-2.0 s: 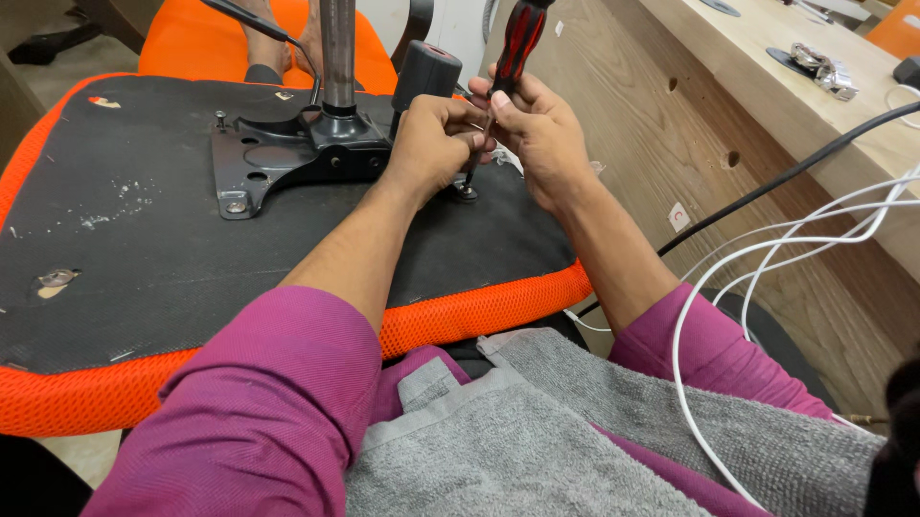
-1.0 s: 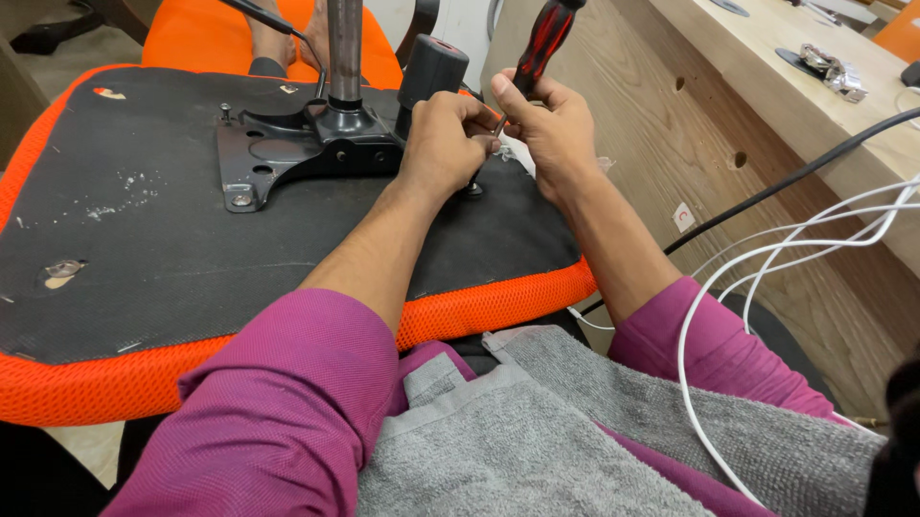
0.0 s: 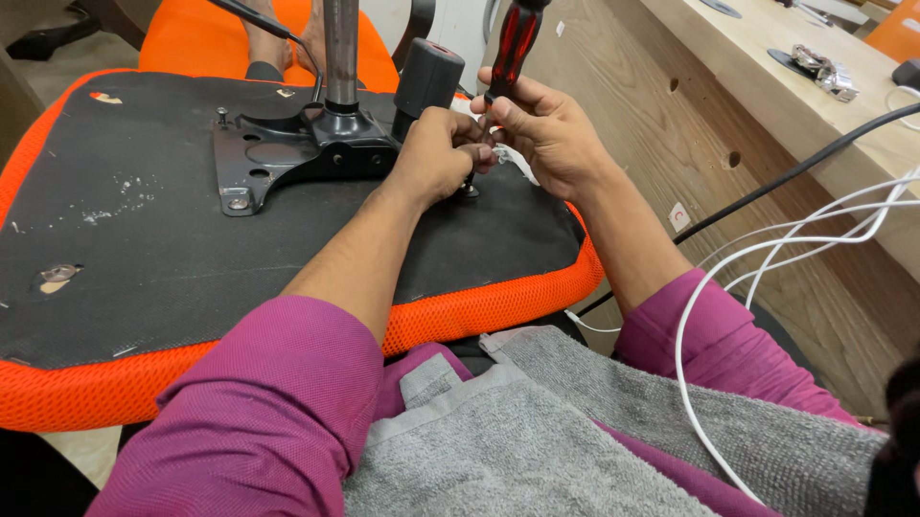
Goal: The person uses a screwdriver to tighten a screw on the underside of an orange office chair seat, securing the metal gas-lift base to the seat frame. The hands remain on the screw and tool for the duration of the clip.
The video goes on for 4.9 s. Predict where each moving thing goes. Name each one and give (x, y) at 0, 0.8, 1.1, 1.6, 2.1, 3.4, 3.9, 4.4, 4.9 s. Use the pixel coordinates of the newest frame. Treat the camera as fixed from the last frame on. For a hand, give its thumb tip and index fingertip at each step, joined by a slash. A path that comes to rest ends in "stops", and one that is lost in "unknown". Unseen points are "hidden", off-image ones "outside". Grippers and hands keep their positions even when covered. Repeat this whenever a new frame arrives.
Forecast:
right hand: (502, 102)/(482, 77) (501, 92)/(494, 77) (480, 92)/(498, 56) (487, 86)/(498, 68) (500, 93)/(495, 66) (491, 94)/(494, 71) (489, 108)/(492, 75) (493, 92)/(494, 68) (484, 88)/(501, 94)

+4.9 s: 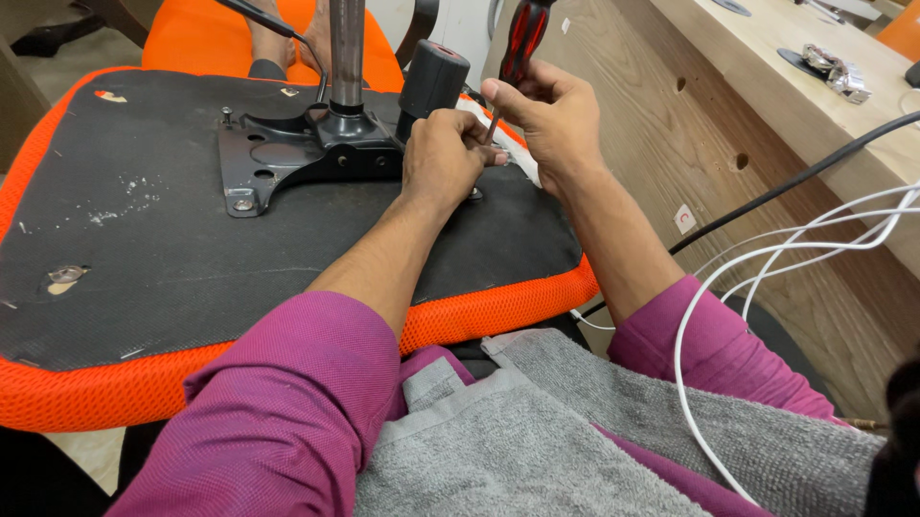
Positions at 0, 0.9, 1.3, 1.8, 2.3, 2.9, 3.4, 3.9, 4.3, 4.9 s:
right hand: (487, 86)/(504, 92) (504, 90)/(497, 55) (497, 89)/(499, 58) (494, 86)/(500, 65) (494, 80)/(503, 60) (491, 81)/(495, 66) (504, 90)/(496, 59) (499, 90)/(501, 39) (486, 81)/(495, 71) (489, 85)/(505, 62)

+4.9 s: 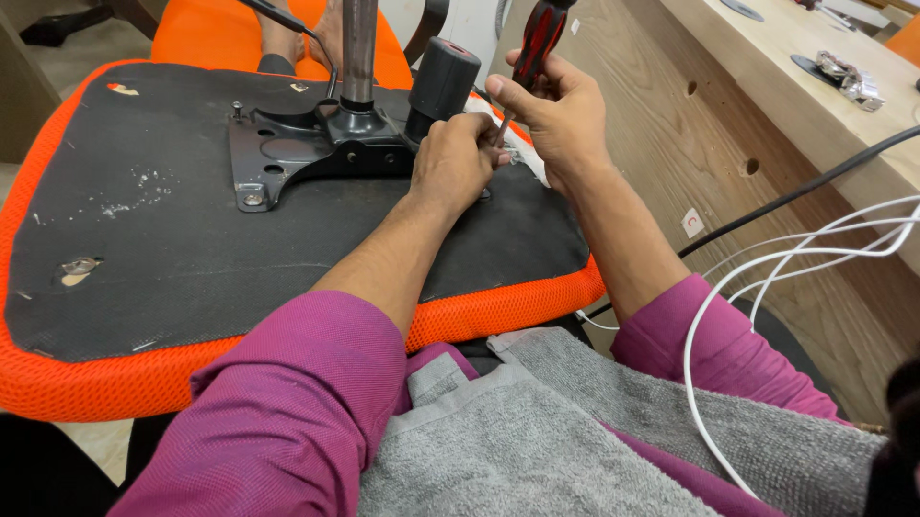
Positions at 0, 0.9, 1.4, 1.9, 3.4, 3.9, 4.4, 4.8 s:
right hand: (495, 85)/(510, 62) (513, 81)/(502, 53) (499, 91)/(508, 82) (500, 80)/(508, 66) (500, 82)/(506, 62) (495, 85)/(508, 63) (497, 83)/(496, 65) (503, 80)/(499, 56)

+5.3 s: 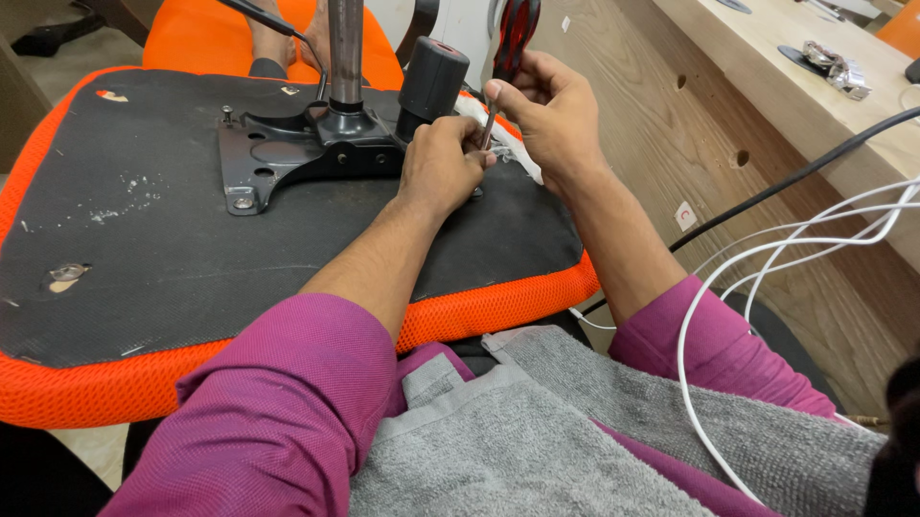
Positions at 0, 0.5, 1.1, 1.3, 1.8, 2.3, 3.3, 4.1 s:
left hand: (490, 160)/(479, 155) (485, 157)/(485, 149) (491, 163)/(481, 155) (499, 154)/(487, 137) (498, 158)/(479, 156) (493, 156)/(484, 150) stops

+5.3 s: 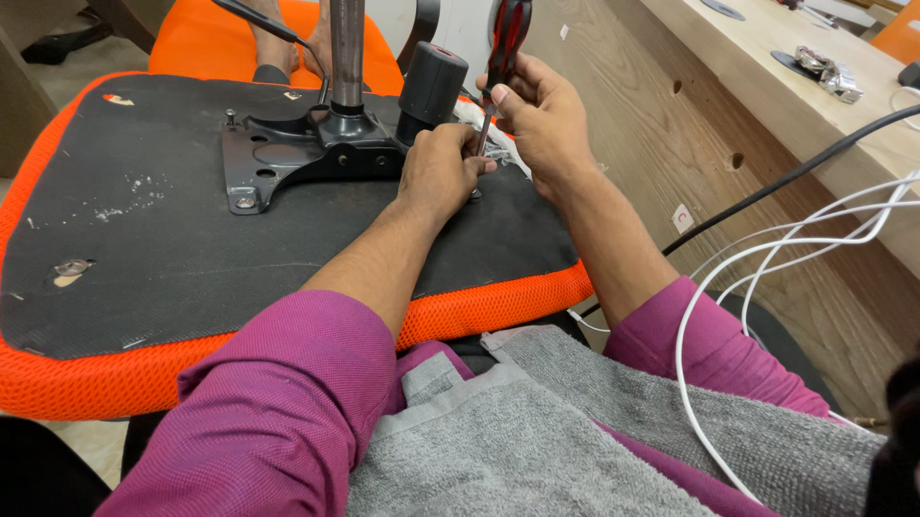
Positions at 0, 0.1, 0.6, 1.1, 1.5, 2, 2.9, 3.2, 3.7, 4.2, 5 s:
right hand: (498, 92)/(495, 58) (498, 92)/(493, 56) (488, 84)/(498, 70) (491, 82)/(500, 68) (492, 81)/(499, 68) (484, 82)/(497, 74) (498, 85)/(501, 64) (488, 85)/(505, 72) (493, 86)/(504, 77) (493, 91)/(498, 78) (484, 88)/(492, 70)

